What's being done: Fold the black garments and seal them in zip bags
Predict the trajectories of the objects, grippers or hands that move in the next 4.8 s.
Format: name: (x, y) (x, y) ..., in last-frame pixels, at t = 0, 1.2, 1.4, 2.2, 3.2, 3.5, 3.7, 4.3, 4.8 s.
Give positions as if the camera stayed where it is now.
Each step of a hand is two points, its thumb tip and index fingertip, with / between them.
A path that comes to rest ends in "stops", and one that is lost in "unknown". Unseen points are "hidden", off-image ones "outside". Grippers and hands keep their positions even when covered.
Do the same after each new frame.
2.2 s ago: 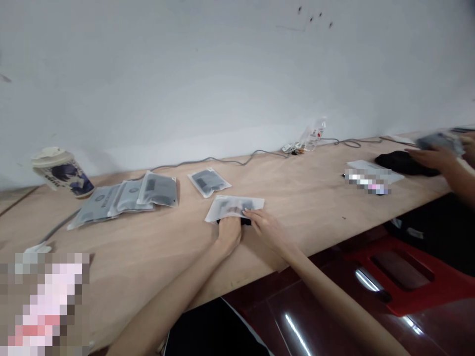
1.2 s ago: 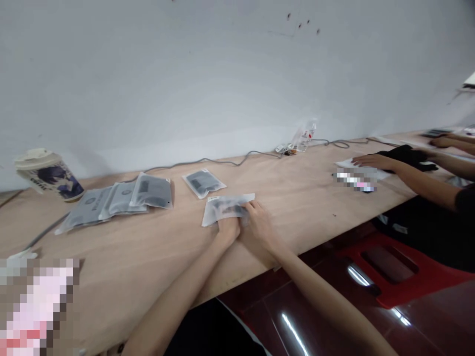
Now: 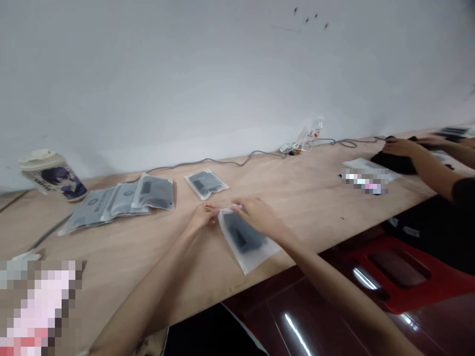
frosted zip bag: (248, 238) (249, 231) (247, 231) (248, 232) (181, 189) (178, 192) stops
black garment: (244, 234) (249, 231) (247, 231) (247, 232) (182, 190) (179, 193) stops
frosted zip bag: (206, 183) (206, 183) (206, 183) (206, 183) (206, 183) (207, 183) (210, 178) (214, 230) (227, 260)
black garment: (206, 183) (206, 183) (206, 183) (206, 183) (206, 183) (207, 183) (210, 178) (214, 228) (224, 256)
left hand: (221, 210)/(216, 208) (248, 256)/(235, 247) (247, 261)/(234, 254) unknown
right hand: (230, 211)/(229, 208) (226, 202)/(225, 205) (226, 204)/(224, 203) (233, 227)/(229, 216) (222, 196)/(215, 191) (216, 193)/(212, 194) (221, 188)/(214, 189) (224, 249)/(212, 245) (209, 228)/(210, 223)

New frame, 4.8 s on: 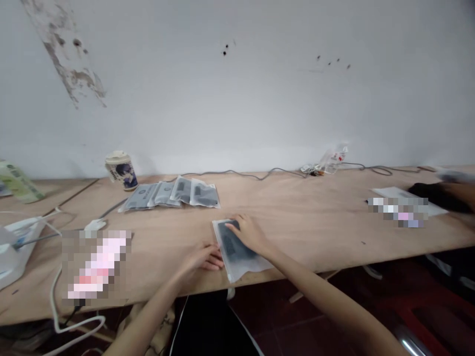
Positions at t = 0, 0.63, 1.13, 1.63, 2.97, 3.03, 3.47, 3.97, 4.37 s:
frosted zip bag: (241, 248) (234, 249) (244, 251) (239, 249) (245, 237) (243, 236) (248, 217) (262, 227) (262, 238)
black garment: (239, 244) (236, 247) (244, 249) (240, 246) (229, 246) (222, 251) (218, 252) (210, 232) (210, 231)
left hand: (225, 244)/(221, 251) (230, 268)/(221, 289) (230, 247)/(220, 260) unknown
right hand: (228, 223)/(229, 220) (236, 279)/(231, 269) (244, 281)/(236, 284) (243, 280)/(237, 283) (252, 270)/(245, 270) (255, 267)/(249, 267) (263, 246)/(258, 246) (259, 260)/(256, 262) (264, 269)/(262, 250)

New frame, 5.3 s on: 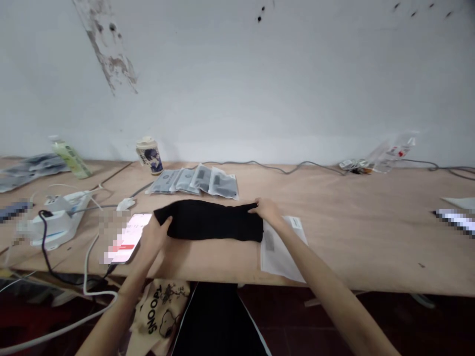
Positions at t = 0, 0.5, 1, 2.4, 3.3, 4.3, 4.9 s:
black garment: (212, 221) (221, 235) (218, 246) (219, 235) (219, 235) (223, 234) (217, 233)
left hand: (172, 217)/(166, 212) (155, 202)/(158, 199) (201, 241)/(197, 225) (172, 236)/(165, 236) (170, 240)/(161, 237) (193, 224)/(186, 208) (179, 261)/(185, 256)
right hand: (246, 212)/(250, 211) (269, 263)/(262, 258) (228, 228)/(230, 217) (259, 239)/(258, 226) (258, 238)/(258, 225) (204, 240)/(207, 218) (259, 271)/(245, 261)

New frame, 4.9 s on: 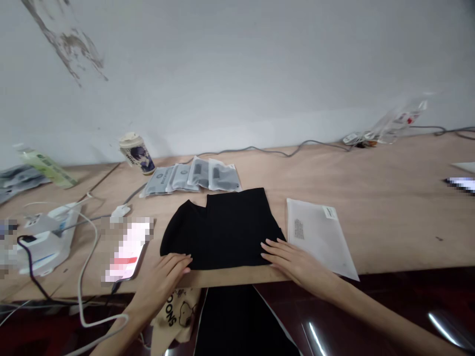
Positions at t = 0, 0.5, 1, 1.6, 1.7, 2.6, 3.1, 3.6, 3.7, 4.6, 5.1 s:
black garment: (224, 232) (228, 234) (225, 220) (221, 215) (221, 214) (221, 212) (222, 211) (223, 212) (223, 212) (217, 214) (217, 214)
left hand: (187, 269)/(193, 262) (177, 269)/(181, 265) (173, 220)/(177, 225) (185, 202)/(184, 207) (186, 202)/(184, 207) (183, 215)/(176, 219) (185, 211)/(178, 214) (183, 215)/(175, 220) (183, 218)/(177, 218) (175, 224)/(173, 218) (174, 229)/(174, 220)
right hand: (274, 268)/(258, 258) (287, 280)/(275, 262) (269, 193)/(268, 198) (253, 185)/(261, 190) (253, 186)/(261, 190) (229, 210)/(228, 200) (204, 220)/(199, 217) (193, 225)/(192, 212) (191, 225)/(189, 216) (238, 204)/(234, 198) (246, 195)/(247, 193)

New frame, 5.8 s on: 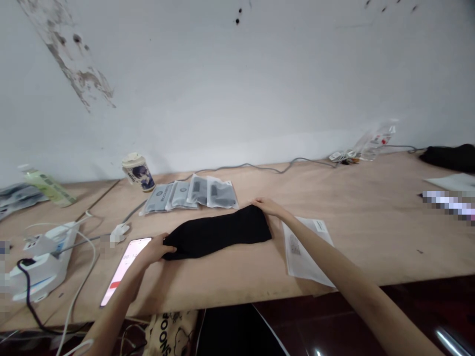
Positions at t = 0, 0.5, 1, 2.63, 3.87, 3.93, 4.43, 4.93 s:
black garment: (218, 231) (218, 231) (215, 232) (241, 226) (222, 233) (221, 233) (222, 242) (223, 239)
left hand: (175, 249)/(173, 241) (177, 247)/(173, 243) (178, 241)/(174, 243) (243, 227)/(243, 218) unknown
right hand: (250, 202)/(254, 209) (248, 206)/(254, 210) (221, 216)/(225, 216) (250, 220)/(250, 214) (236, 240)/(227, 229) (237, 246)/(222, 232) (230, 251)/(220, 245) (226, 245)/(225, 234)

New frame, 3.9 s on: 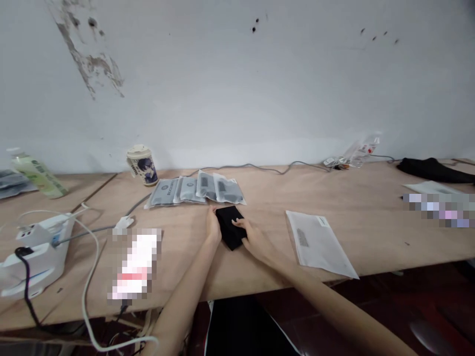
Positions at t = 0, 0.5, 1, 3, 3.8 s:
frosted zip bag: (318, 242) (318, 242) (318, 242) hidden (280, 221)
black garment: (232, 226) (233, 235) (234, 232) (279, 257) (270, 251)
left hand: (214, 207)/(222, 205) (235, 211)/(237, 215) (237, 214)/(231, 208) (262, 265)/(283, 254) (253, 257)/(272, 243)
right hand: (248, 239)/(233, 224) (243, 243)/(233, 237) (239, 237)/(237, 226) unknown

